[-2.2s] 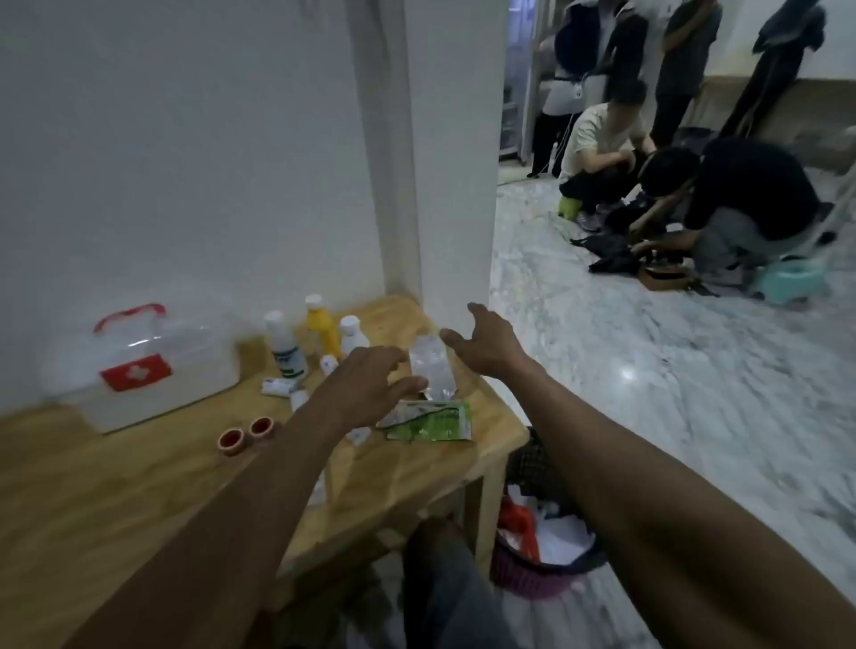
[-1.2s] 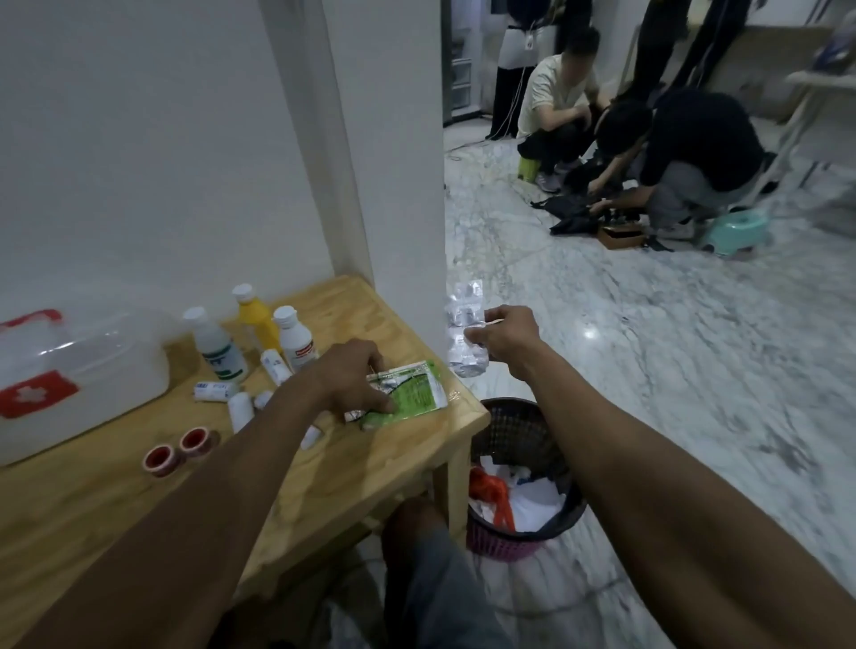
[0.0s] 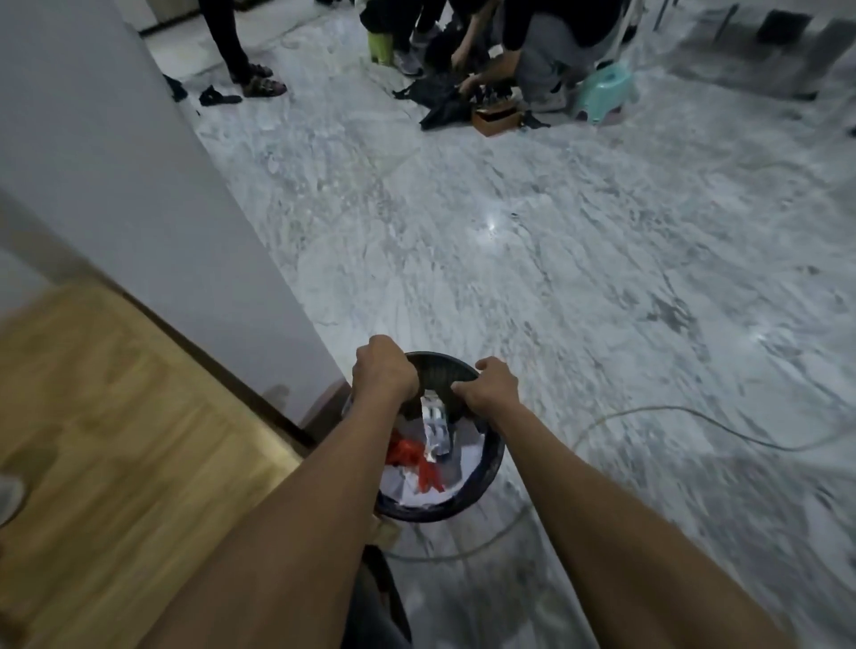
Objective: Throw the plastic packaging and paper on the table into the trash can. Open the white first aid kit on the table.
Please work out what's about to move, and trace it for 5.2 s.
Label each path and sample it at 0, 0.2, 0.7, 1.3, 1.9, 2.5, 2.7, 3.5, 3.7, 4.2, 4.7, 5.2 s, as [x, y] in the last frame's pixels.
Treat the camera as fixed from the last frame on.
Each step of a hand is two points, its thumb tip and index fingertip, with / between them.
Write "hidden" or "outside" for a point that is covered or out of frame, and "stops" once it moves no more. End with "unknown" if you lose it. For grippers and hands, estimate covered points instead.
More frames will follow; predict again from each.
green sachet: [440, 427] [456, 447] [456, 447] [456, 447] hidden hidden hidden hidden hidden hidden hidden hidden
left hand: [405, 376]/[393, 365] [398, 371]/[388, 361] [283, 316]/[260, 316] unknown
right hand: [458, 383]/[479, 370] [456, 372]/[478, 354] [382, 310]/[408, 277] outside unknown

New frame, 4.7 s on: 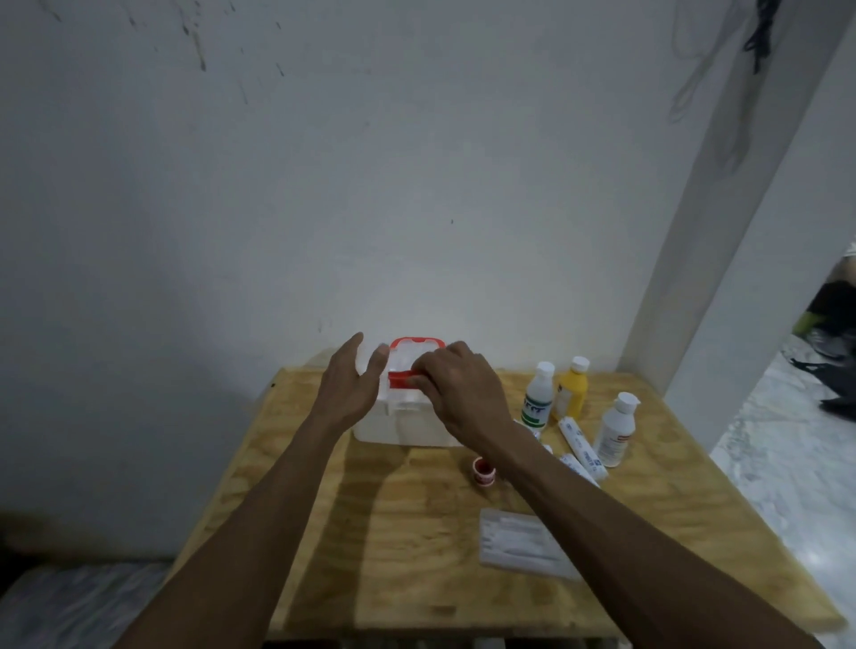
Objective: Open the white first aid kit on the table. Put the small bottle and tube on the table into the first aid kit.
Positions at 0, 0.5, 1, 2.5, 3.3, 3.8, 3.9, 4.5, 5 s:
white first aid kit with clear lid and red latch: [407, 396] [424, 383] [423, 370] stops
flat clear plastic case: [524, 543] [524, 543] [524, 543] [524, 543] [491, 415] [454, 388] [454, 393] [443, 396] [439, 395]
left hand: [383, 345]/[361, 330] [376, 340]/[350, 331] [397, 363]/[364, 347] [419, 368]/[384, 348] [415, 369]/[384, 350] [407, 369]/[384, 349] stops
right hand: [409, 375]/[418, 374] [426, 270]/[429, 267] [426, 237]/[433, 231] [494, 508]/[486, 464] [464, 392]/[475, 345] [430, 364]/[453, 356] [432, 370]/[450, 353] [431, 367]/[451, 372] [437, 344]/[446, 370]

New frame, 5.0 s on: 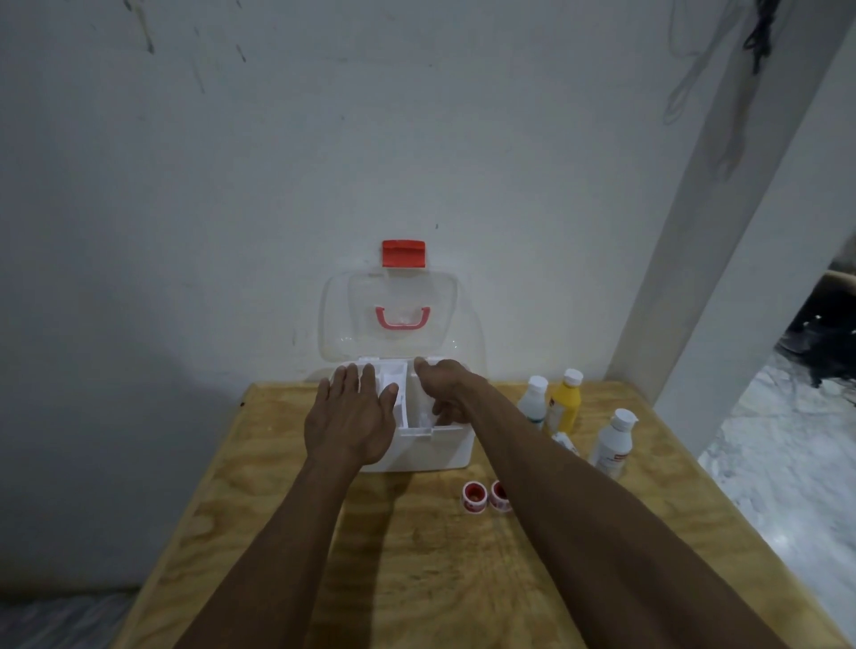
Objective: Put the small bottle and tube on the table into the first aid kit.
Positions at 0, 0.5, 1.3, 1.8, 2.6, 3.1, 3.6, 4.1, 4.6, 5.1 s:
red and white tape roll: [475, 496] [475, 496] [475, 496] [475, 496] [468, 492] [346, 373] [348, 373] [350, 384] stops
red and white tape roll: [499, 495] [499, 495] [499, 495] [499, 495] [500, 481] [397, 373] [363, 370] [363, 376] stops
left hand: [390, 387]/[368, 362] [388, 388]/[369, 364] [389, 388]/[370, 365] [457, 459]/[448, 442] [473, 506]/[475, 492] [357, 373]/[345, 370] [353, 377]/[348, 370] [348, 379]/[347, 382] [370, 377]/[365, 368] [520, 468]/[510, 442]
right hand: [422, 358]/[432, 384] [407, 361]/[412, 386] [425, 349]/[430, 373] [513, 469]/[506, 447] [498, 487]/[497, 478] [392, 375]/[396, 372] [359, 370]/[359, 364] [367, 373]/[362, 365] [417, 362]/[404, 347] [602, 452]/[585, 442]

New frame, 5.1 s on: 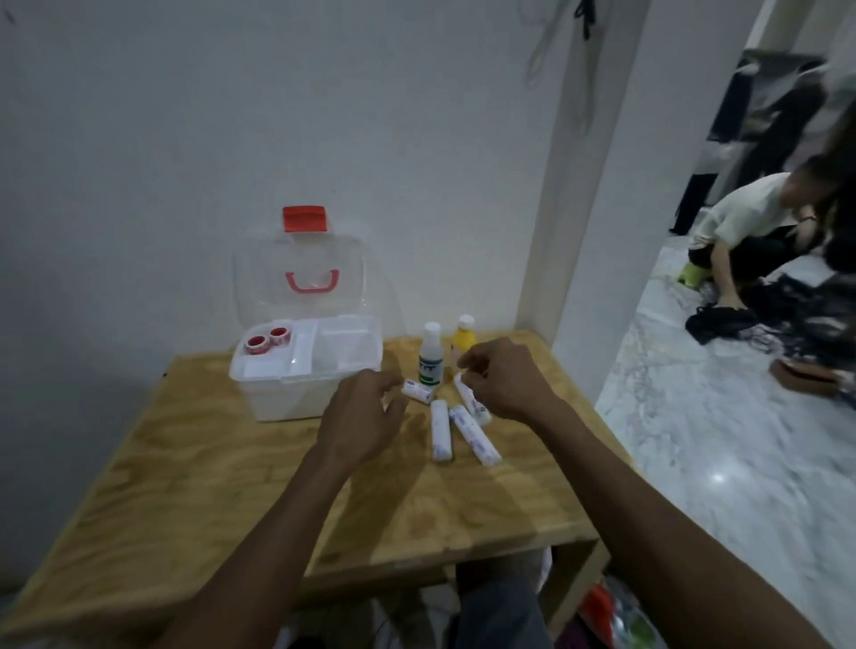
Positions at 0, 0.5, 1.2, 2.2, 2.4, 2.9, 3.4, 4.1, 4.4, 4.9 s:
short white gauze roll: [417, 391] [427, 394] [416, 390] [263, 347] hidden hidden hidden [261, 366] stops
plain white gauze roll: [441, 430] [441, 430] [441, 430] [441, 430] [441, 430] [441, 430] [441, 430] [440, 430] [419, 428] [402, 432]
long white gauze roll with blue print: [475, 435] [467, 421] [462, 411] [289, 341] [289, 356] [294, 354] [300, 349] stops
long white gauze roll with blue print: [472, 399] [472, 399] [472, 399] [472, 399] [472, 399] [472, 399] [472, 399] [456, 406] [448, 410] [436, 415]
left hand: [404, 395]/[400, 377] [418, 403]/[424, 384] [408, 398]/[412, 388] [268, 349]/[264, 329] [269, 353]/[268, 337] [264, 354]/[263, 352] [275, 327]/[270, 322] [451, 411]/[432, 400] [428, 417]/[408, 411] [405, 430]/[394, 420]
right hand: [472, 375]/[462, 369] [459, 418]/[477, 411] [461, 398]/[465, 407] [288, 336]/[303, 329] [291, 340]/[302, 328] [298, 346]/[304, 335] [325, 327]/[323, 317] [465, 384]/[460, 383] [462, 391]/[458, 384] [440, 424]/[445, 413]

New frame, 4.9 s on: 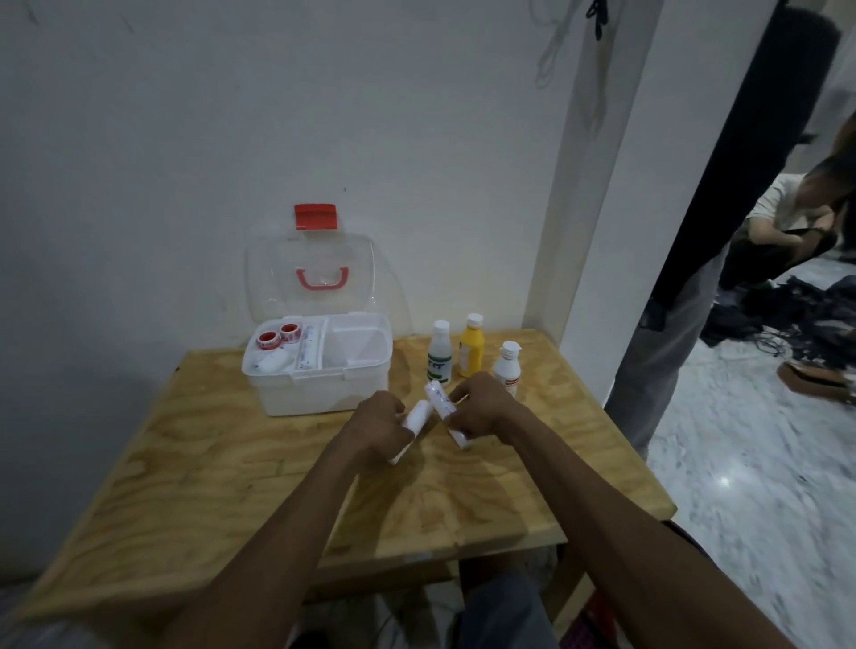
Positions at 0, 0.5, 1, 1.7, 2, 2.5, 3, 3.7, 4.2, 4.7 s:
plain white gauze roll: [412, 428] [353, 345] [334, 317] [337, 356] [338, 355] [339, 353] hidden hidden hidden hidden
long white gauze roll with blue print: [445, 412] [398, 337] [364, 323] [358, 352] [357, 355] stops
white bottle with green label: [440, 353] [440, 353] [440, 353] [440, 353] [440, 353] [440, 353] [440, 353] [447, 364] [443, 343] [340, 295]
white bottle with red label: [506, 367] [506, 367] [506, 367] [506, 367] [506, 367] [506, 367] [506, 367] [509, 374] [494, 352] [376, 295]
left hand: [415, 426]/[403, 416] [360, 351]/[354, 299] [337, 320]/[335, 307] [323, 344]/[338, 342] [322, 344]/[339, 342] [321, 343]/[338, 336] [330, 320]/[339, 305] [452, 341]/[447, 312] [436, 317]/[441, 303] [329, 270]/[332, 252]
right hand: [449, 420]/[454, 410] [397, 351]/[393, 295] [368, 314]/[364, 299] [366, 355]/[345, 328] [366, 355]/[345, 329] [369, 350]/[348, 326] [395, 324]/[373, 302] [502, 358]/[503, 338] [494, 329]/[493, 314] [377, 274]/[377, 255]

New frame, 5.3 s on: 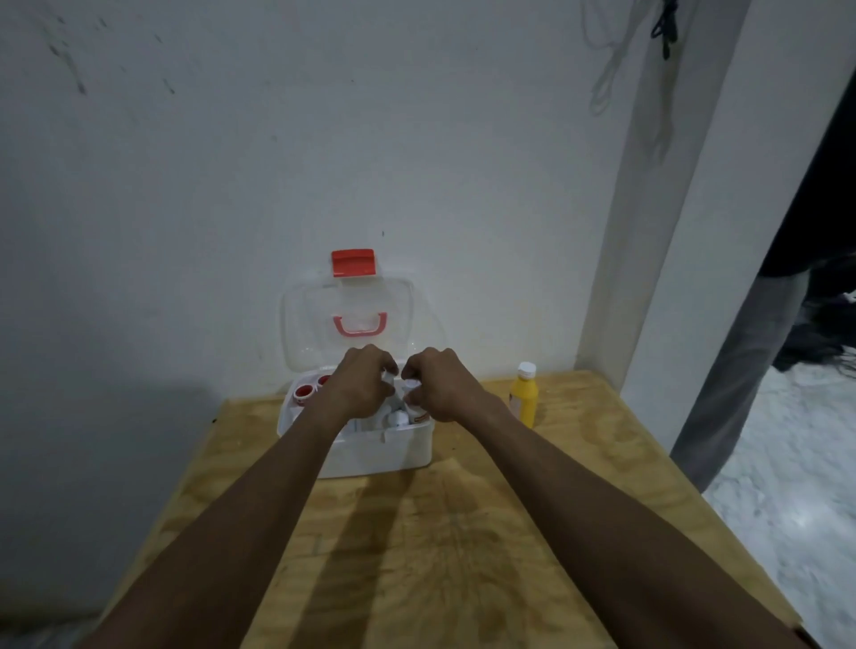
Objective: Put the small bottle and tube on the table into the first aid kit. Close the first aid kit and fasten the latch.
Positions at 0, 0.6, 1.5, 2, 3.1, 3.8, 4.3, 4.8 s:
yellow bottle with white cap: [523, 396] [523, 396] [519, 413] [402, 332] [398, 383] stops
left hand: [392, 388]/[394, 368] [388, 389]/[387, 359] [342, 401]/[320, 382] [343, 402]/[322, 381] [344, 403]/[321, 381] [342, 403]/[321, 380] [343, 403]/[321, 379] [337, 396]/[283, 359]
right hand: [409, 396]/[407, 374] [420, 385]/[414, 357] [526, 378]/[518, 365] [410, 288]/[409, 271] [387, 376]/[393, 356] [389, 300]/[393, 282] [360, 257]/[376, 248] [354, 295]/[362, 296]

